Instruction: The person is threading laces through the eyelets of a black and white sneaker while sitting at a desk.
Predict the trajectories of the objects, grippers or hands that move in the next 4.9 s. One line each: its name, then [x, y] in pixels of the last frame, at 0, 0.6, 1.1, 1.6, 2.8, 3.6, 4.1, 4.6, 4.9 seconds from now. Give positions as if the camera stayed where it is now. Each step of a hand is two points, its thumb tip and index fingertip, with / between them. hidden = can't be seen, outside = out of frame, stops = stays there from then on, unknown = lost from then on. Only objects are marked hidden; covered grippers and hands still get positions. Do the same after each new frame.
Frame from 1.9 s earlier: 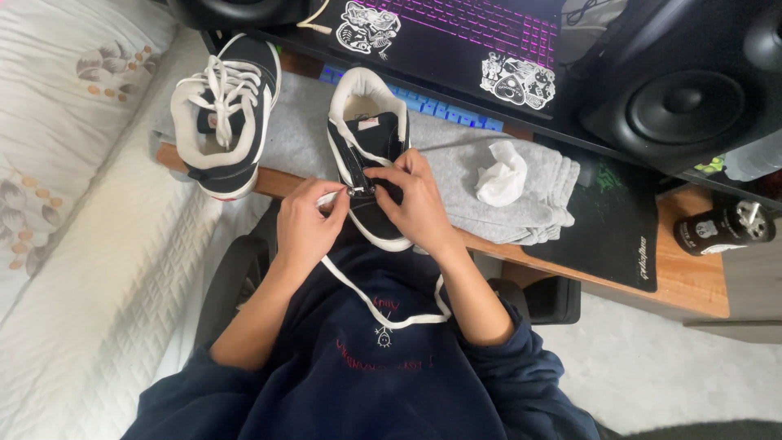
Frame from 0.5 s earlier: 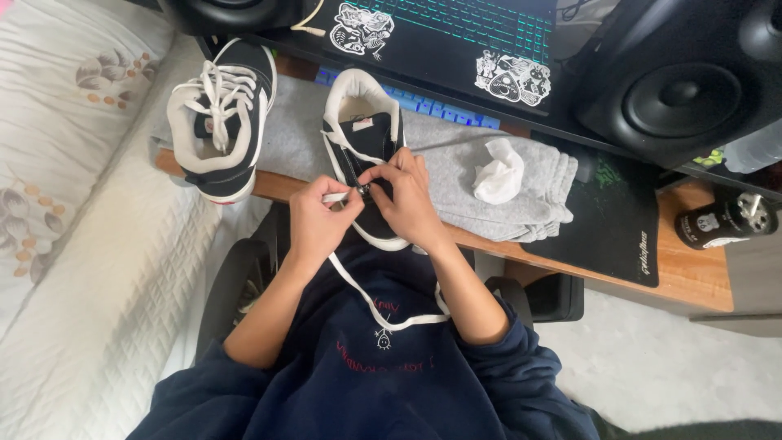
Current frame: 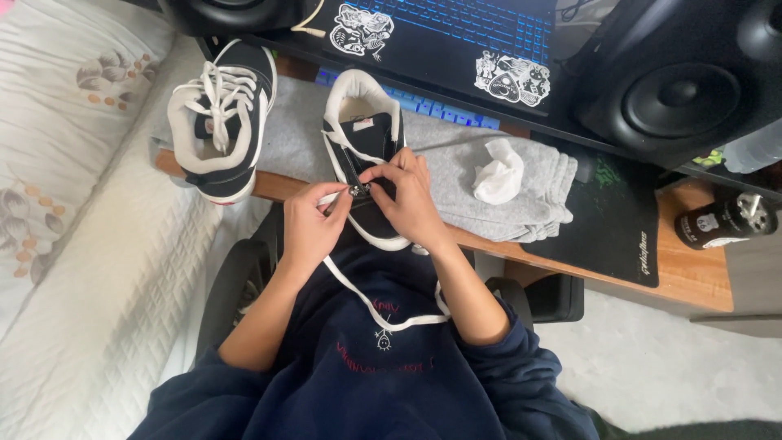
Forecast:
white shoelace: [381, 321] [382, 320] [383, 322] [385, 321] [386, 324] [384, 325] [403, 281] stops
left hand: [350, 193]/[348, 188] [354, 190]/[344, 190] [356, 188]/[343, 187] [359, 186]/[351, 189] [359, 185]/[358, 167] [363, 185]/[359, 169] [369, 167]/[363, 162] [359, 146]/[368, 139] [350, 121]/[372, 108]
right hand: [372, 188]/[365, 183] [373, 189]/[368, 183] [372, 186]/[372, 184] [371, 173]/[372, 173] [380, 160]/[385, 132] [384, 165]/[381, 162] [374, 151]/[369, 139] [375, 159]/[373, 148] [380, 144]/[374, 136]

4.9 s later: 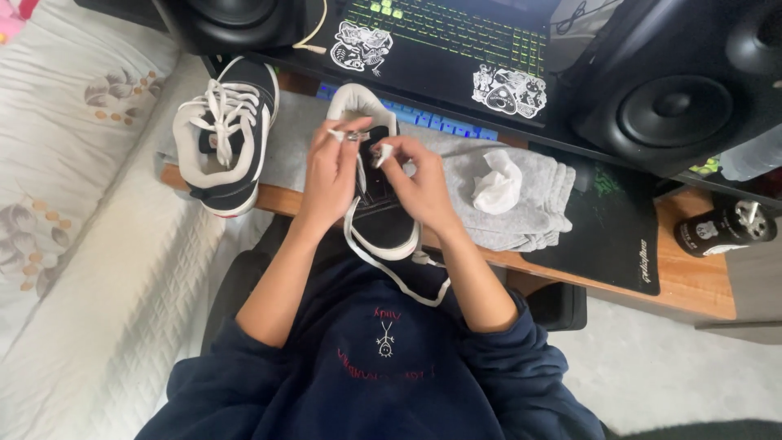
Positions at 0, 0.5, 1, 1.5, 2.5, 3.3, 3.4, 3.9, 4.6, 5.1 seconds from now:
black and white sneaker: [370, 171] [370, 171] [370, 171] [370, 171] [370, 171] [384, 162] [385, 163] [387, 157] [390, 155] [393, 149]
white shoelace: [406, 291] [405, 289] [407, 290] [353, 228] [405, 290] [599, 240] [601, 190] [600, 192] [514, 171] [354, 132]
left hand: [349, 133]/[371, 120] [377, 132]/[399, 123] [386, 128]/[410, 126] [387, 118]/[390, 143] [378, 93]/[383, 115] [379, 97]/[379, 118] [382, 103]/[376, 120] [376, 89]/[368, 97] [358, 87]/[372, 105] [270, 46]/[280, 56]
right hand: [380, 155]/[373, 148] [385, 136]/[373, 155] [385, 137]/[376, 147] [354, 249]/[396, 196] [414, 233]/[443, 195] [769, 195]/outside [684, 149]/[714, 110] [724, 138]/[716, 130] [411, 199]/[428, 162] [410, 198]/[431, 172]

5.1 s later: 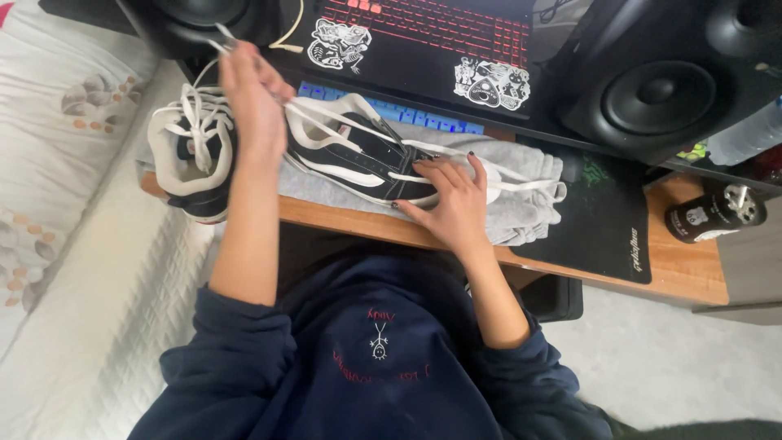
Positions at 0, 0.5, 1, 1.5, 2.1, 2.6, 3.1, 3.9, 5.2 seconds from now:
white shoelace: [336, 132] [334, 132] [365, 133] [369, 133] [366, 135] [369, 138] [372, 142] [346, 121] [418, 172]
left hand: [244, 48]/[255, 58] [301, 63]/[299, 83] [359, 123]/[360, 116] [358, 122]/[340, 128] [357, 122]/[342, 128] [356, 129]/[350, 129] [383, 111]/[354, 125] [324, 76]/[301, 90] [356, 115]/[352, 119]
right hand: [395, 197]/[416, 169] [395, 197]/[417, 169] [395, 197]/[417, 169] [398, 203]/[416, 169] [397, 203]/[416, 169] [398, 203]/[417, 170] [396, 199]/[417, 173] [396, 199]/[419, 173] [450, 174]/[460, 171]

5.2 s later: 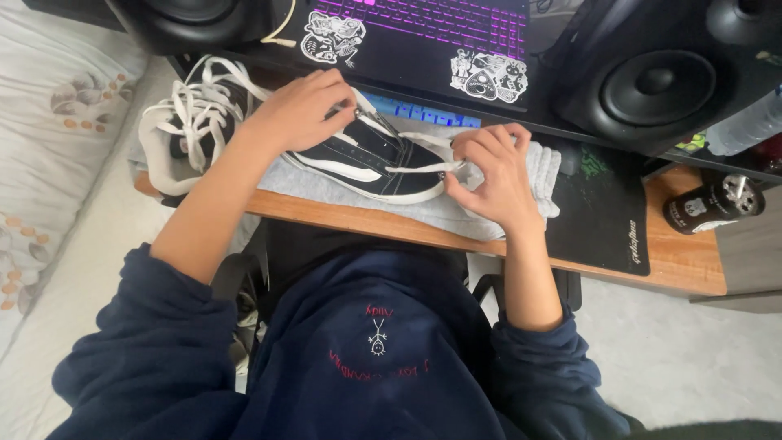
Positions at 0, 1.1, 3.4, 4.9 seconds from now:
black and white sneaker: [369, 149] [364, 150] [357, 168] [326, 152]
white shoelace: [415, 167] [419, 178] [368, 121] [412, 162]
left hand: [351, 110]/[347, 115] [339, 106]/[311, 131] [422, 10]/[372, 27] [266, 78]/[240, 74]
right hand: [448, 169]/[458, 165] [440, 169]/[446, 169] [358, 234]/[399, 203] [657, 114]/[664, 115]

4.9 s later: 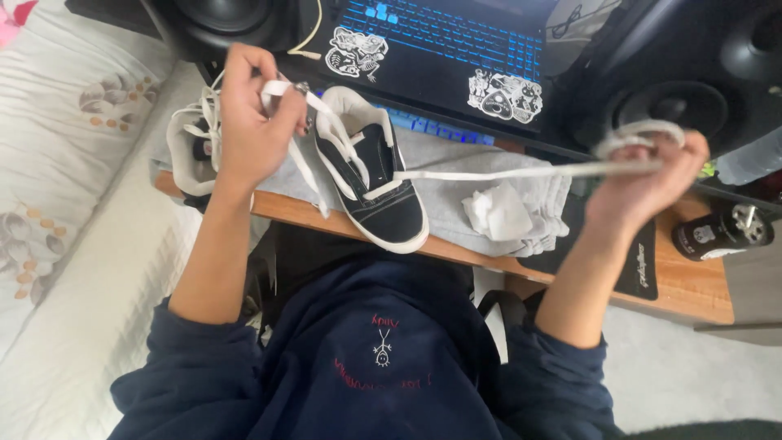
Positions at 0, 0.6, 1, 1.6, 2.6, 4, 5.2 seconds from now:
white shoelace: [428, 175] [467, 222] [484, 215] [473, 214] [397, 213] [373, 186] [391, 198]
left hand: [295, 89]/[271, 83] [457, 225]/[477, 212] [419, 201]/[435, 187] [355, 183]/[348, 216] [384, 163]/[385, 160] [339, 131]/[348, 127] [357, 138]/[349, 129]
right hand: [668, 142]/[675, 143] [449, 205]/[464, 167] [599, 239]/[555, 229] [662, 160]/[657, 156] [412, 161]/[411, 155] [391, 170]/[403, 162] [369, 219]/[371, 184]

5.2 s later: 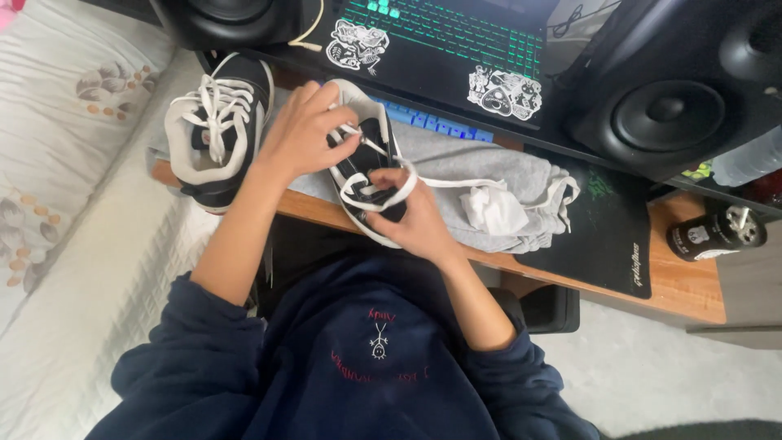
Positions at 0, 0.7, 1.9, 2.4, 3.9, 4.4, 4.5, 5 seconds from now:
white shoelace: [391, 193] [376, 154] [384, 175] [441, 159] [447, 194] [390, 176] [371, 170] [367, 174]
left hand: [359, 133]/[351, 124] [308, 88]/[299, 85] [350, 128]/[355, 119] [416, 185]/[418, 150] [346, 155]/[359, 142] [347, 175]/[356, 160] [363, 187]/[367, 174] [345, 173]/[347, 158]
right hand: [369, 214]/[372, 178] [374, 209]/[372, 174] [409, 197]/[406, 190] [485, 150]/[484, 140] [749, 248]/[728, 217] [452, 177]/[447, 154] [395, 188]/[384, 163] [376, 182]/[369, 167]

